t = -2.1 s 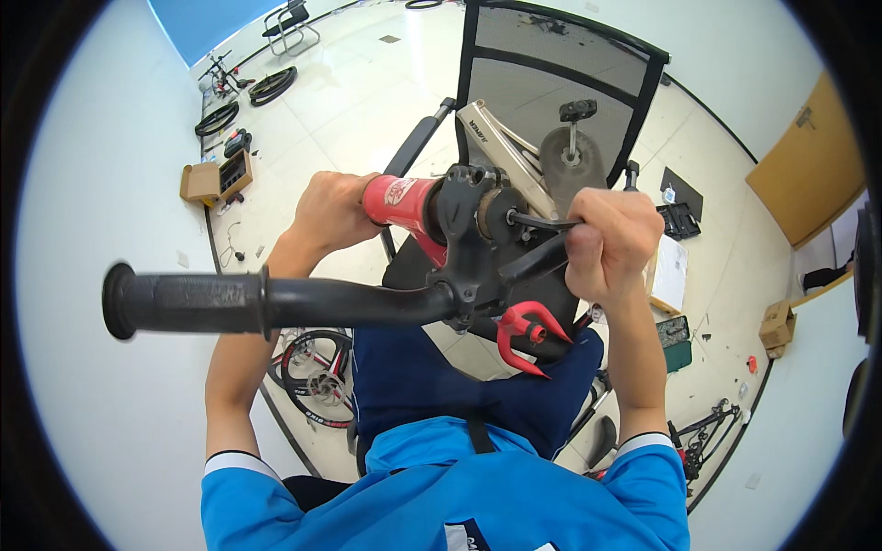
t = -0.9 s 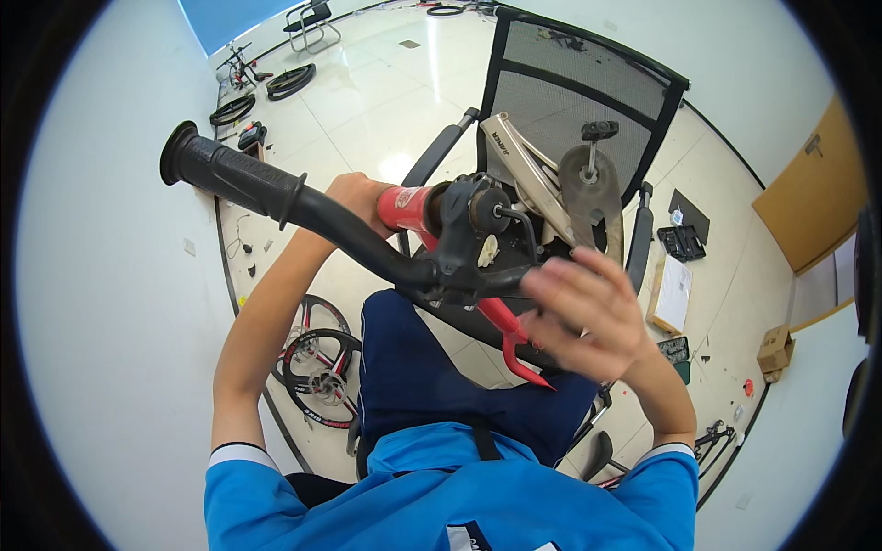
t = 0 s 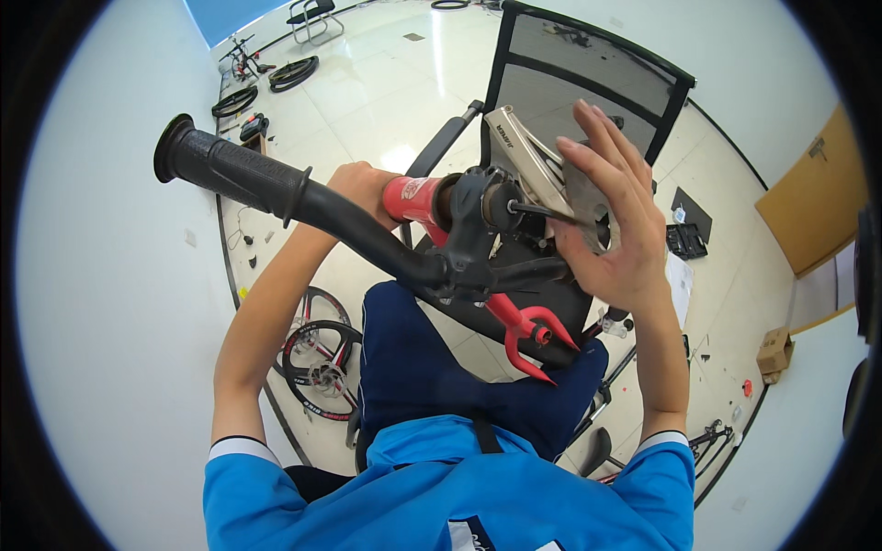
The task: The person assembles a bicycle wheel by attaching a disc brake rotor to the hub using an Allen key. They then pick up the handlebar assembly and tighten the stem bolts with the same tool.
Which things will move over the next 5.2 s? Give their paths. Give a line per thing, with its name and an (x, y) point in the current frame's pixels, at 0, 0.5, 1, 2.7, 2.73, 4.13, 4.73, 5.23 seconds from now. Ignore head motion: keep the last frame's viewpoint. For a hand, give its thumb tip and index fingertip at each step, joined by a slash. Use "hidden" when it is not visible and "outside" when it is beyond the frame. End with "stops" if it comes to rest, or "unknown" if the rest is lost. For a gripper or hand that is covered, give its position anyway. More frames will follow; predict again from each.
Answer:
red bicycle frame with black handlebar: (464, 237) (462, 242) (463, 237) (465, 235) (465, 235) (543, 221) (561, 207) (561, 203)
black Allen key: (554, 214) (433, 187) hidden (632, 218) (635, 216) (718, 215) (736, 212) (731, 194)
left hand: (398, 214)/(398, 198) (399, 217)/(398, 197) (396, 218)/(397, 198) (396, 217)/(399, 197) (397, 217)/(400, 197) (426, 204)/(420, 184) (449, 192)/(436, 174) (440, 188)/(431, 168)
right hand: (560, 217)/(557, 146) (490, 205)/(541, 60) (531, 254)/(513, 196) (681, 180)/(624, 163) (688, 183)/(628, 164) (693, 203)/(699, 180) (708, 196)/(716, 175) (716, 186)/(707, 154)

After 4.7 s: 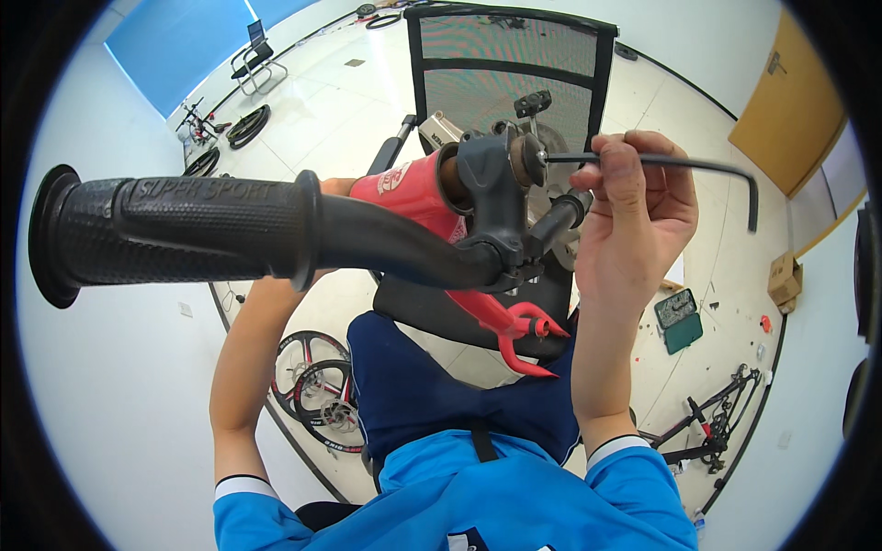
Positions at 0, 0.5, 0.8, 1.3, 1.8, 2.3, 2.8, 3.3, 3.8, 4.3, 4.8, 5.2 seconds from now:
black Allen key: (661, 160) (649, 140) (647, 150) (634, 126) (637, 130) (634, 135) (623, 122) (636, 138) (630, 132) (622, 133) (630, 134) (635, 127)
right hand: (615, 153)/(625, 122) (623, 137)/(606, 102) (583, 137)/(608, 109) (589, 136)/(583, 93) (591, 144)/(605, 96) (563, 125)/(579, 95) (578, 128)/(585, 68) (563, 132)/(581, 98) (592, 132)/(585, 88) (544, 132)/(548, 126) (555, 147)/(565, 92) (544, 137)/(548, 100)

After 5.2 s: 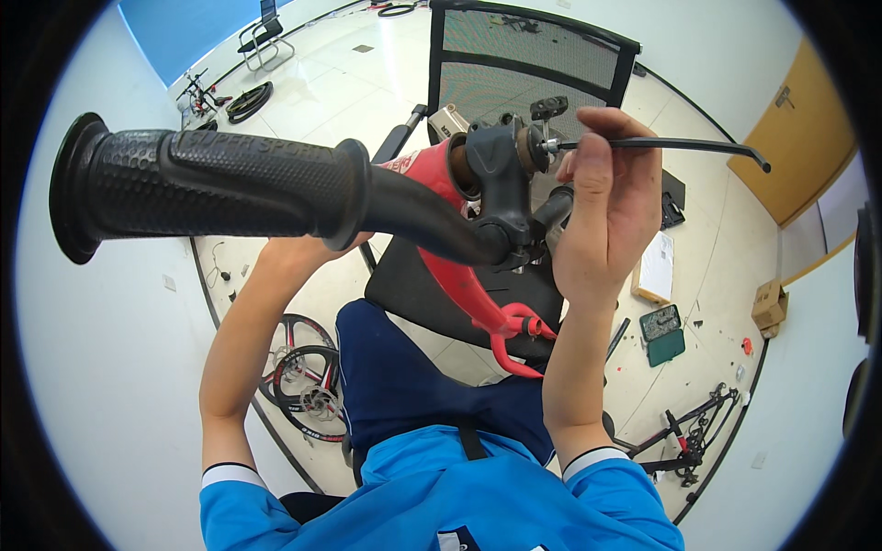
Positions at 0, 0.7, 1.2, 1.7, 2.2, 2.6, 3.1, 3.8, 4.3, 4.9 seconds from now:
red bicycle frame with black handlebar: (495, 200) (496, 199) (493, 198) (493, 200) (494, 204) (493, 214) (453, 281) (427, 360) (434, 404) (420, 383)
black Allen key: (667, 143) (657, 145) (658, 143) (637, 138) (651, 159) (655, 177) (610, 229) (509, 415) (526, 511) (484, 477)
left hand: (369, 210)/(357, 196) (372, 214)/(359, 195) (370, 220)/(359, 193) (367, 211)/(359, 195) (366, 216)/(358, 197) (356, 225)/(347, 210) (338, 284)/(329, 264) (335, 373)/(322, 357) (339, 403)/(324, 392) (343, 400)/(325, 380)
right hand: (583, 140)/(588, 106) (584, 154)/(608, 110) (578, 141)/(590, 104) (541, 150)/(544, 136) (607, 145)/(601, 130) (615, 174)/(623, 158) (575, 248)/(572, 192) (456, 420)/(441, 342) (448, 493)/(463, 466) (401, 461)/(412, 438)

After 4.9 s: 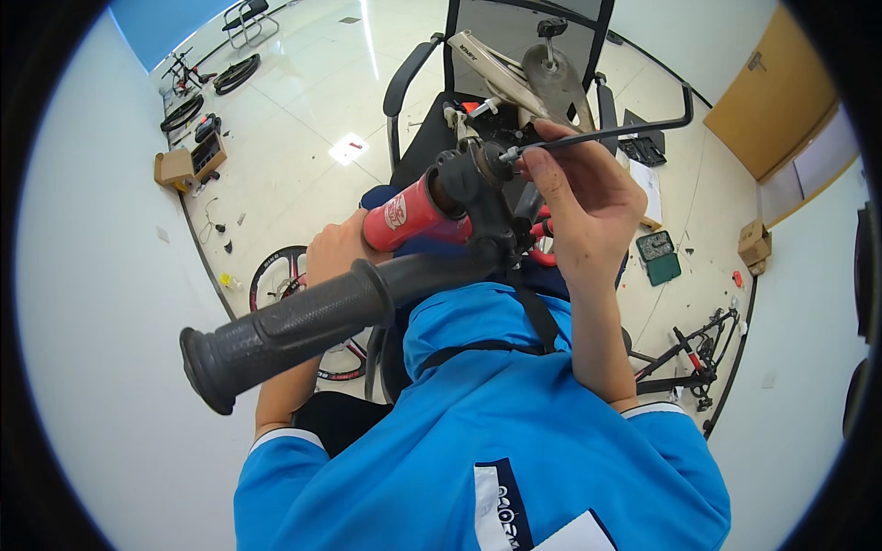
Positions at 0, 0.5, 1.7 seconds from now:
black Allen key: (613, 132) (591, 127) (581, 141)
right hand: (528, 160)/(538, 127) (532, 154)/(541, 112) (481, 158)/(494, 142)

